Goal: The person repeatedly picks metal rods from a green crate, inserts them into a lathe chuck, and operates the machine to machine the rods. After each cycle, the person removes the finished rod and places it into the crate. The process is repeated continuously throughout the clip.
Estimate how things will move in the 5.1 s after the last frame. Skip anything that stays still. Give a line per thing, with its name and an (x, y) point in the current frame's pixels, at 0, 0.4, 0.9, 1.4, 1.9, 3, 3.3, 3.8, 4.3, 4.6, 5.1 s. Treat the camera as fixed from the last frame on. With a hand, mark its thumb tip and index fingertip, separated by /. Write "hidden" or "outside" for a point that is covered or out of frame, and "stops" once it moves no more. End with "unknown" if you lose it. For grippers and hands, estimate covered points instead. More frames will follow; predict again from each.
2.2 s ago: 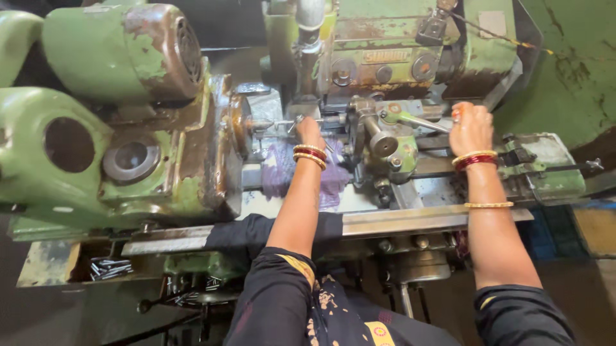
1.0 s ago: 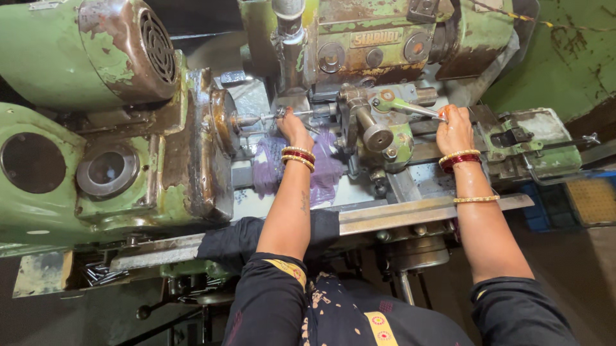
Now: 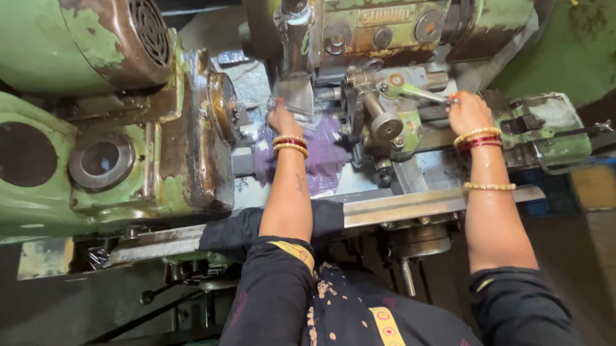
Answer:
steel rod: (292, 119) (289, 117) (286, 115) (287, 121) (294, 136) outside outside outside hidden hidden hidden
metal drive dog clamp: hidden hidden hidden hidden hidden outside outside (151, 336) (158, 309) (169, 293) (171, 301)
left hand: (276, 92)/(281, 97) (268, 92)/(274, 92) (266, 93)/(271, 90) (282, 93)/(285, 95) (322, 126)/(313, 120) (146, 344)/outside outside outside outside outside outside
right hand: (453, 101)/(455, 100) (457, 98)/(453, 99) (445, 118)/(448, 114) (560, 133)/(570, 113) (476, 197)/(474, 190) (161, 318)/(167, 324) outside (169, 305)/(171, 306) (185, 284)/(192, 286) (194, 272)/(202, 273) (195, 279)/(200, 281)

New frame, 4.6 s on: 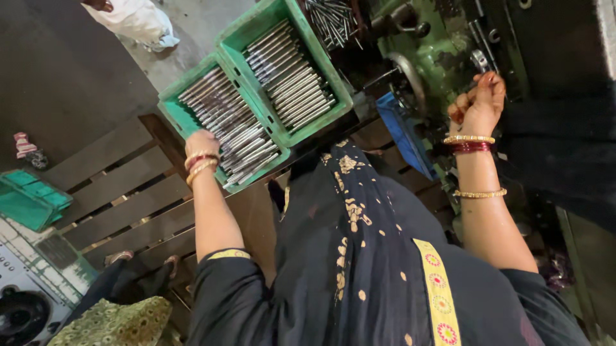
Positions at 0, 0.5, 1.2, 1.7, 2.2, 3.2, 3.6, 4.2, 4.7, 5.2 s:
steel rod: hidden (231, 131) (278, 49) (279, 41) (277, 43) (351, 54) (380, 71) (393, 112) (449, 115) (492, 135)
metal drive dog clamp: (480, 62) (466, 66) (448, 92) (457, 114) (440, 108) (420, 53) (396, 45) (415, 65) (447, 108) (447, 156)
left hand: (220, 130)/(217, 128) (233, 132)/(229, 128) (269, 86)/(265, 68) (289, 44)/(293, 39) (286, 49)/(287, 45) (366, 55)/(364, 47) (392, 61)/(399, 28) (410, 84)/(414, 59) (460, 128)/(478, 109) (488, 163)/(474, 159)
right hand: (490, 73)/(481, 80) (478, 77)/(470, 82) (460, 101)/(454, 106) (466, 123)/(463, 126) (451, 117)/(447, 120) (430, 64)/(423, 75) (411, 51)/(395, 61) (440, 71)/(430, 80) (459, 106)/(443, 118) (452, 142)/(430, 165)

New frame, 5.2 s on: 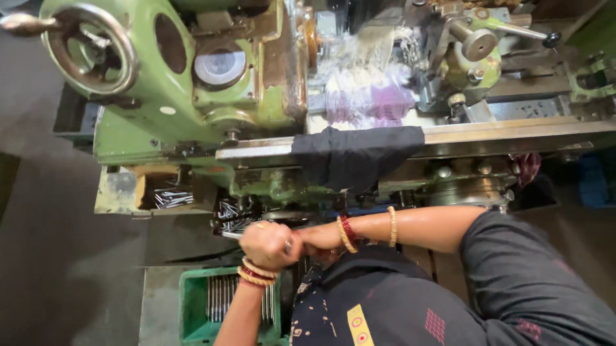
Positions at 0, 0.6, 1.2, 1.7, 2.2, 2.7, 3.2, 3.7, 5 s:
tailstock lever with black knob: (515, 30) (515, 30) (515, 30) (508, 26) (506, 27) (509, 26) (508, 27) (500, 32) (507, 27)
steel rod: hidden hidden (380, 25) (380, 25) (383, 23) (379, 24) (382, 22) (381, 32) (377, 43)
steel rod: (252, 239) (304, 201) (380, 44) (394, 50) (390, 41) (388, 41) (388, 41) (382, 27) (375, 33)
metal drive dog clamp: (288, 246) (304, 200) (381, 43) (370, 35) (373, 23) (369, 23) (372, 21) (360, 21) (354, 30)
left hand: (293, 230)/(282, 240) (316, 186)/(302, 200) (403, 34)/(382, 55) (379, 25)/(379, 28) (378, 21)/(379, 20) (376, 21)/(376, 19) (377, 20)/(378, 19) (362, 14)/(368, 20) (357, 22)/(361, 23)
right hand: (290, 232)/(303, 251) (363, 166)/(361, 170) (546, 11)/(547, 16) (552, 27)/(551, 16) (547, 34)/(545, 22) (548, 27)/(545, 21) (546, 32)/(544, 25) (534, 38)/(536, 38) (543, 27)/(542, 25)

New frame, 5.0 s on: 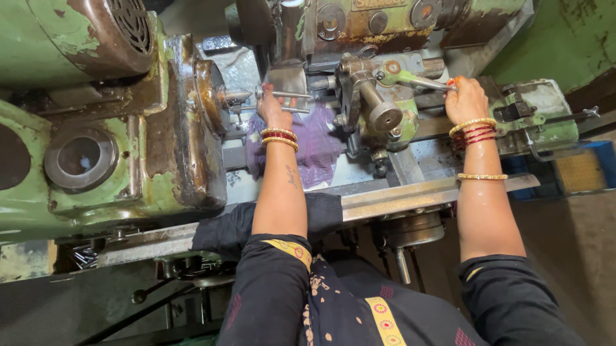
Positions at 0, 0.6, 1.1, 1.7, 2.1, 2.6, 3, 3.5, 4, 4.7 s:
steel rod: (286, 109) (284, 108) (284, 108) (283, 104) (276, 104) (276, 106) (251, 129) (187, 188) outside outside
metal drive dog clamp: hidden hidden hidden hidden hidden hidden hidden (197, 172) (126, 338) outside
left hand: (264, 81)/(270, 80) (261, 82)/(267, 81) (260, 79)/(266, 78) (258, 79)/(266, 79) (262, 81)/(261, 79) (264, 80)/(270, 82) (319, 117)/(313, 115) (212, 188)/(173, 176) (138, 331)/(123, 335) outside
right hand: (452, 90)/(452, 86) (453, 88)/(452, 85) (454, 86)/(454, 82) (455, 81)/(452, 85) (444, 108)/(447, 102) (486, 101)/(482, 85) (556, 189)/(561, 186) (557, 221)/(550, 212) (204, 337)/(205, 336) outside

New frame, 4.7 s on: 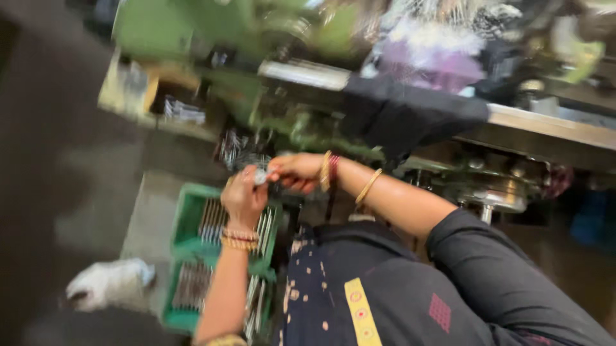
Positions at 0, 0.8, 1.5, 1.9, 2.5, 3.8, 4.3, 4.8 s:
steel rod: (252, 183) (227, 221) hidden hidden hidden hidden hidden hidden
steel rod: hidden hidden hidden hidden hidden (203, 224) (268, 166) (276, 187)
metal drive dog clamp: (260, 177) (309, 130) (318, 119) (310, 119) (312, 120) (301, 143) (278, 148) (271, 152)
small hex key: hidden hidden hidden hidden hidden hidden (315, 177) (286, 151)
left hand: (266, 178)/(257, 170) (235, 223)/(233, 209) (202, 277)/(203, 273) (243, 291)/(226, 290) (237, 279)/(227, 288) (199, 235)/(200, 230) (270, 163)/(267, 149) (272, 153)/(268, 143)
right hand: (272, 172)/(277, 180) (318, 130)/(320, 136) (330, 120)/(332, 127) (321, 119)/(323, 126) (323, 119)/(325, 126) (312, 142)/(314, 147) (295, 146)/(295, 157) (288, 145)/(289, 144)

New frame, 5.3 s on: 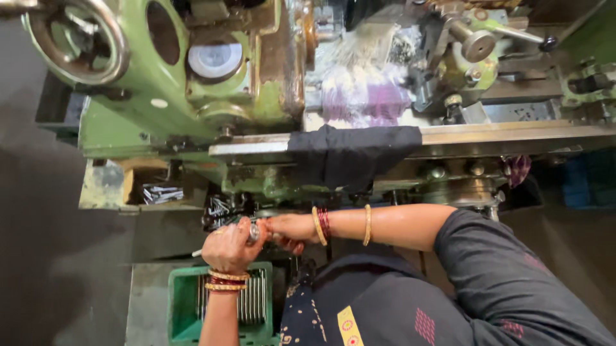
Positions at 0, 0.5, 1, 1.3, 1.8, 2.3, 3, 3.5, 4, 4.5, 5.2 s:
tailstock lever with black knob: (510, 33) (510, 33) (510, 33) (510, 33) (510, 33) (510, 33) (522, 25) (520, 24) (520, 24) (511, 27) (508, 29)
steel rod: hidden hidden hidden hidden hidden (417, 9) (372, 32) (371, 34) (372, 34) (373, 33) (365, 57)
steel rod: (221, 244) (235, 236) (238, 255) (248, 239) (297, 199) (366, 34) (387, 52) (384, 49) (384, 49) (383, 50) (366, 47)
metal drive dog clamp: (253, 232) (269, 241) (238, 252) (248, 236) (298, 197) (369, 31) (369, 34) (366, 31) (367, 31) (364, 28) (344, 41)
small hex key: (286, 197) (310, 184) (334, 170) (376, 148) (424, 124) outside hidden hidden hidden hidden hidden
left hand: (263, 223)/(249, 224) (277, 221)/(264, 234) (248, 232)/(241, 254) (258, 217)/(249, 238) (309, 177)/(299, 197) (396, 22)/(384, 40) (380, 25)/(381, 28) (375, 27)/(378, 28) (375, 25)/(379, 27) (371, 17)/(375, 25) (350, 32)/(354, 34)
right hand: (261, 224)/(272, 237) (271, 219)/(286, 237) (330, 177)/(326, 178) (369, 151)/(364, 156) (419, 128)/(413, 131) (554, 10)/(555, 10) (559, 29)/(555, 24) (550, 33)/(543, 35) (550, 34)/(543, 34) (539, 36)/(531, 46) (539, 41)/(536, 40)

